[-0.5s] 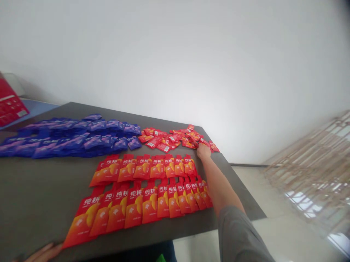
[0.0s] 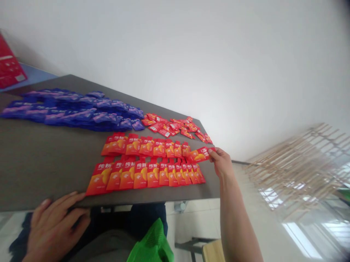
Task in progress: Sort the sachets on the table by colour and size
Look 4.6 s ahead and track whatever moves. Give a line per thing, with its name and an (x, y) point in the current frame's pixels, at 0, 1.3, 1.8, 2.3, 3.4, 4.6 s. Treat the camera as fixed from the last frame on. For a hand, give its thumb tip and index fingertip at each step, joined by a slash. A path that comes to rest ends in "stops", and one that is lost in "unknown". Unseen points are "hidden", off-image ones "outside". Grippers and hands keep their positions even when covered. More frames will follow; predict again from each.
red-orange sachet: (200, 154) (102, 181) (102, 178) stops
red-orange sachet: hidden hidden (164, 130) (166, 129) (126, 178) (124, 177)
right hand: (208, 150)/(208, 152) (97, 201)/(101, 190) (160, 130)/(165, 133) (163, 127)/(166, 130) (116, 199)/(128, 182) (172, 121)/(171, 121)

